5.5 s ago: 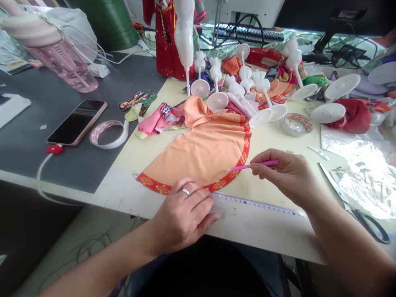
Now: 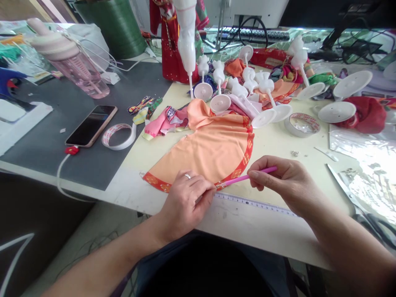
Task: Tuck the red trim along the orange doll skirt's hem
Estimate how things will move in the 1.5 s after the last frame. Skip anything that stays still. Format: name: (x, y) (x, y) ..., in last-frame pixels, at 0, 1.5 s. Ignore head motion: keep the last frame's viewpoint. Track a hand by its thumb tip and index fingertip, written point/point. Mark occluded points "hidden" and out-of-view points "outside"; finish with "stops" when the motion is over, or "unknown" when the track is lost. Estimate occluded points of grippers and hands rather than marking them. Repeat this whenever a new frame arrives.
right hand: (247, 176)/(250, 178) (255, 169)/(257, 174)

